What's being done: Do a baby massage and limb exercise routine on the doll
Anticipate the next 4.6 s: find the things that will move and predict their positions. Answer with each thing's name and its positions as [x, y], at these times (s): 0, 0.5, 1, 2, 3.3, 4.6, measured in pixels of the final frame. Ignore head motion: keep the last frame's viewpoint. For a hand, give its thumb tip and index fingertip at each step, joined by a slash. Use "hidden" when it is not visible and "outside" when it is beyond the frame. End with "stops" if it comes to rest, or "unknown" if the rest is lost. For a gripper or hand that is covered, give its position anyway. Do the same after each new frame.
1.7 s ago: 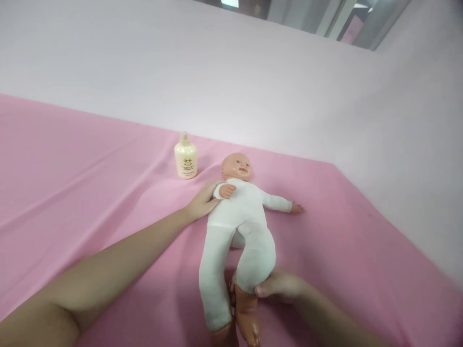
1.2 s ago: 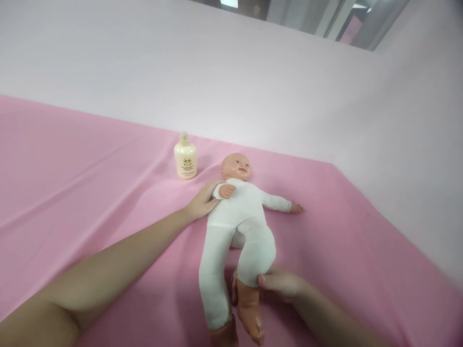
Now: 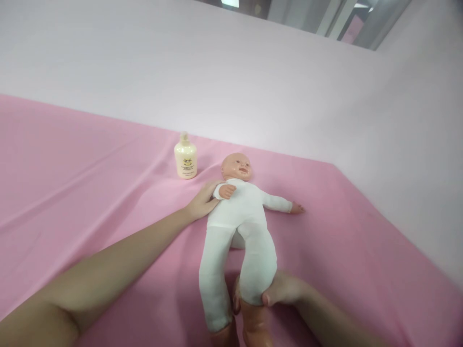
left hand: [225, 196]/[228, 186] [221, 200]/[232, 192] [220, 189]/[221, 177] [218, 198]/[229, 190] [224, 196]/[227, 186] [224, 196]/[227, 186]
right hand: [268, 304]/[239, 311] [274, 235]/[254, 267] unknown

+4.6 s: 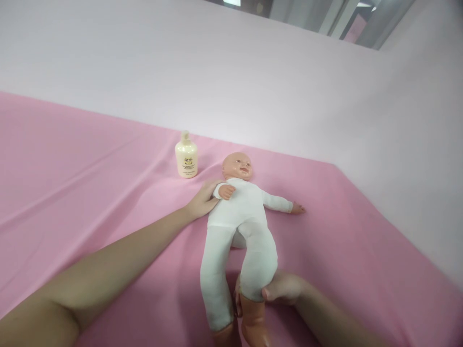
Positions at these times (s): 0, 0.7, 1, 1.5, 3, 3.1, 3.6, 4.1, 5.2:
right hand: [268, 296]/[244, 303] [265, 300]/[238, 302] [265, 303]/[238, 301] stops

